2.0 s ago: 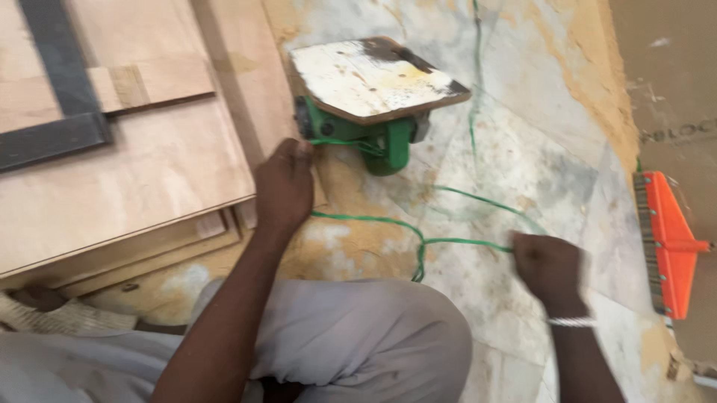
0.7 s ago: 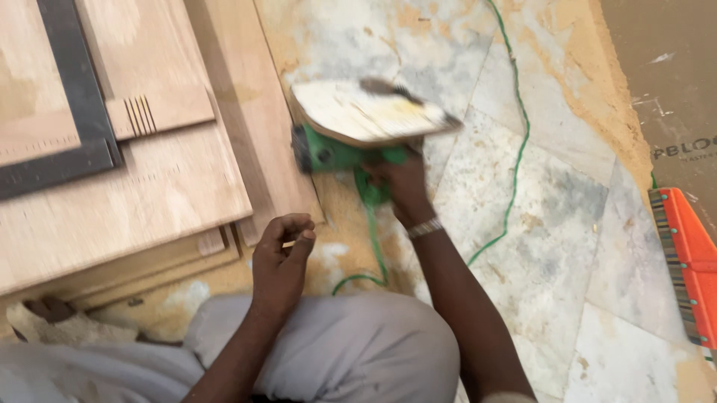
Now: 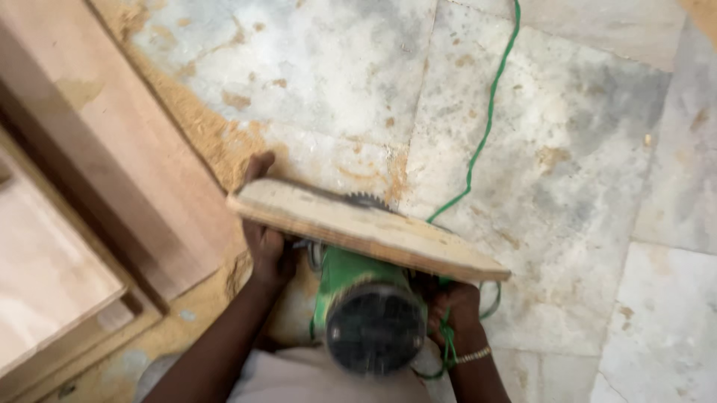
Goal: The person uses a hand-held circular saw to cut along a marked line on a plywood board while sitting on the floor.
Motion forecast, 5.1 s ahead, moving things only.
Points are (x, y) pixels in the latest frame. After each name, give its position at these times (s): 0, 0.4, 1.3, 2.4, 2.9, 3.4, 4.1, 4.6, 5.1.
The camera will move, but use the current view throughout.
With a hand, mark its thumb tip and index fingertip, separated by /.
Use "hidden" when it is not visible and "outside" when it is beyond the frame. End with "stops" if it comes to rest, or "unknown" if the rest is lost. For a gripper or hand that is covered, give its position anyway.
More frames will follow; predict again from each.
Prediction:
green circular saw with wooden base: (370, 274) (367, 280) (361, 268) (361, 263) (363, 259) (385, 213) (362, 232) (369, 210) (399, 206)
left hand: (278, 227)/(259, 162) (284, 255)/(279, 236) (311, 218)/(305, 198) (276, 238)/(292, 235) (276, 221)/(316, 279) (175, 285)/(198, 271) outside outside outside
right hand: (443, 288)/(424, 266) (452, 295)/(433, 275) (451, 300)/(439, 287) (445, 291)/(442, 286) (437, 274)/(439, 273) (404, 265)/(405, 252) (403, 297)/(413, 253) (438, 286)/(435, 249) (402, 278)/(412, 253)

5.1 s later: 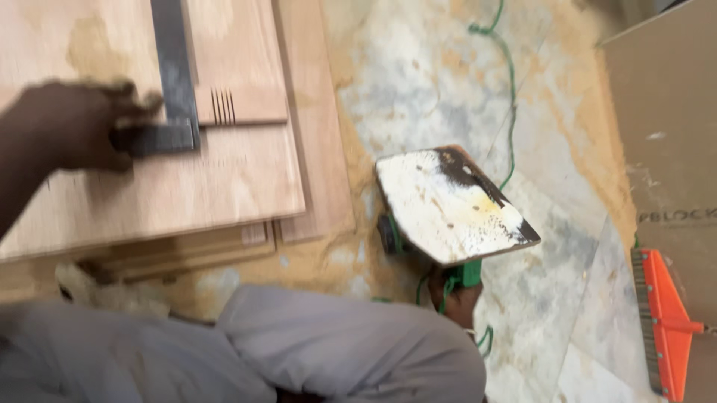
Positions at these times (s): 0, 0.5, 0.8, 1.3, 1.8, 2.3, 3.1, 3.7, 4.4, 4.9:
green circular saw with wooden base: (454, 215) (401, 194) (335, 192) (212, 156) (217, 146) (212, 142) (212, 144) (198, 144) stops
black metal try square: (177, 103) (169, 108) (172, 96) (181, 98) (189, 99) (194, 97) (212, 99) (206, 100) (217, 100) (220, 97)
left hand: (118, 175)/(139, 107) (117, 181)/(138, 129) (119, 176)/(143, 116) (125, 176)/(137, 126) (124, 173)/(141, 135) (127, 170)/(142, 131) (136, 166)/(167, 113) (115, 152)/(144, 120) (124, 154)/(150, 117) (124, 154)/(155, 112)
right hand: (437, 267)/(441, 259) (447, 194)/(447, 198) (387, 206)/(385, 168) (246, 181)/(244, 150) (246, 171)/(249, 148) (242, 170)/(245, 146) (247, 172)/(244, 148) (235, 172)/(228, 146) (231, 161)/(228, 137) (235, 169)/(232, 144)

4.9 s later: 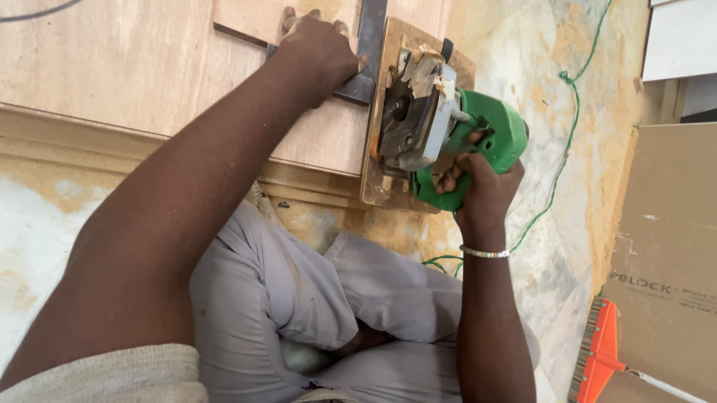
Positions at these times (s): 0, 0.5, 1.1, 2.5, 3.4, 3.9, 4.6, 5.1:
green circular saw with wooden base: (439, 121) (439, 116) (442, 96) (496, 189) (497, 190) (492, 265) (478, 260) (464, 259)
black metal try square: (369, 65) (367, 62) (370, 63) (357, 61) (346, 52) stops
left hand: (315, 87)/(359, 64) (323, 72)/(354, 58) (323, 71)/(359, 59) (293, 95)/(352, 59) (384, 144)/(412, 111) (482, 209)/(469, 188) (493, 206)/(478, 176) (481, 201)/(470, 182)
right hand: (466, 156)/(471, 136) (465, 149)/(470, 135) (472, 125)/(476, 112) (558, 236)/(548, 238) (487, 251)/(506, 228) (509, 303)/(509, 305) (480, 299)/(467, 286) (472, 306)/(460, 297)

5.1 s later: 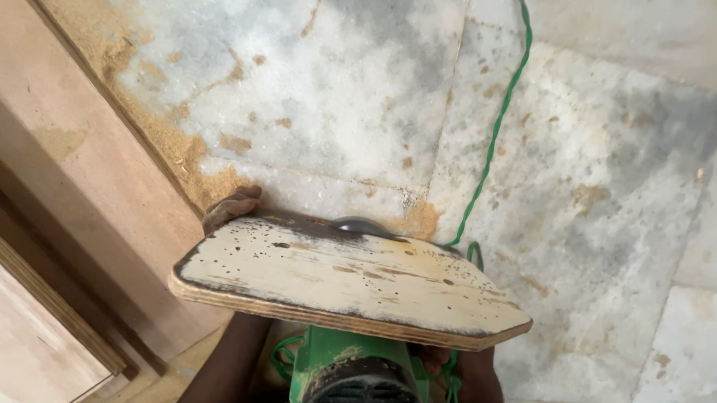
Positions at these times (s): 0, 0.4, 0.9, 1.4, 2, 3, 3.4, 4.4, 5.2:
green circular saw with wooden base: (353, 305) (356, 304) (355, 300) (356, 298) (353, 302) (318, 265) (406, 167) outside outside
left hand: (249, 254)/(250, 201) (254, 250)/(256, 210) (257, 258)/(253, 238) (251, 265)/(254, 257) (244, 271)/(293, 336) outside/(270, 338) outside outside outside
right hand: (454, 316)/(439, 300) (451, 315)/(438, 301) (452, 317)/(441, 305) (447, 319)/(439, 309) (441, 328)/(435, 319) (418, 315)/(411, 264) (469, 244)/(433, 237) outside outside

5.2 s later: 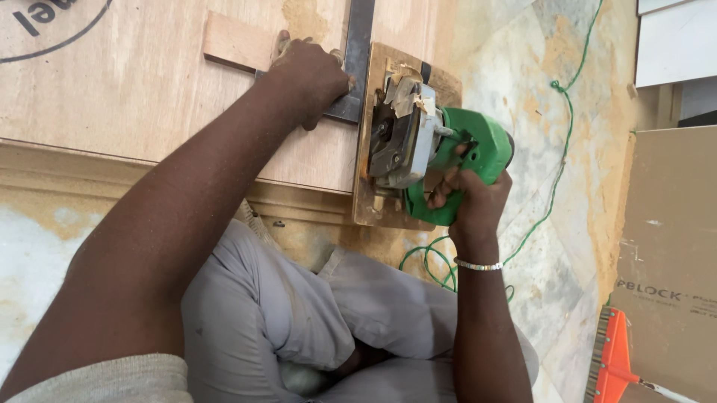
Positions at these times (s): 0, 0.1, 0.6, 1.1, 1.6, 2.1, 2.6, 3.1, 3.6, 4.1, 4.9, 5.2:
green circular saw with wooden base: (426, 143) (427, 143) (424, 136) (420, 133) (427, 139) (420, 134) (417, 137) (414, 134) (415, 130) (425, 145) (414, 139) (416, 137)
black metal try square: (355, 83) (354, 83) (353, 83) (350, 88) (349, 87) (350, 90) (346, 88) stops
left hand: (303, 126)/(324, 98) (302, 127)/(322, 97) (304, 125)/(319, 101) (302, 122)/(334, 87) (297, 120)/(318, 99) (302, 120)/(322, 97) (296, 119)/(323, 93) stops
right hand: (456, 180)/(456, 151) (460, 176)/(458, 149) (456, 172)/(454, 147) (450, 176)/(449, 152) (459, 167)/(457, 143) (454, 166)/(451, 143) (448, 174)/(449, 152) (446, 167)/(445, 139) (449, 163)/(447, 137) (463, 175)/(458, 146) (449, 176)/(447, 149) (451, 172)/(449, 149)

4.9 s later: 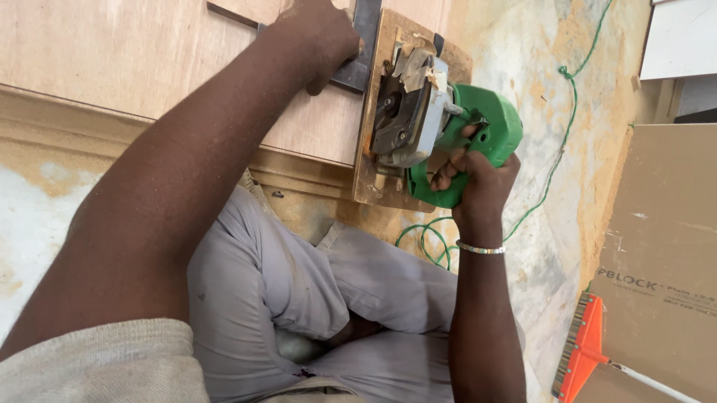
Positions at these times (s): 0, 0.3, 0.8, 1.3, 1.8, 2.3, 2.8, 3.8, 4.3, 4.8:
green circular saw with wooden base: (431, 116) (433, 115) (433, 106) (435, 98) (469, 134) (434, 120) (425, 112) (428, 107) (427, 106) (430, 98)
right hand: (465, 158)/(464, 130) (466, 155)/(466, 130) (469, 145)/(467, 113) (471, 133)/(468, 108) (515, 164)/(509, 133) (471, 157)/(467, 127) (459, 155)/(458, 129) (462, 146)/(464, 128) (464, 144)/(464, 127) (466, 133)/(469, 116)

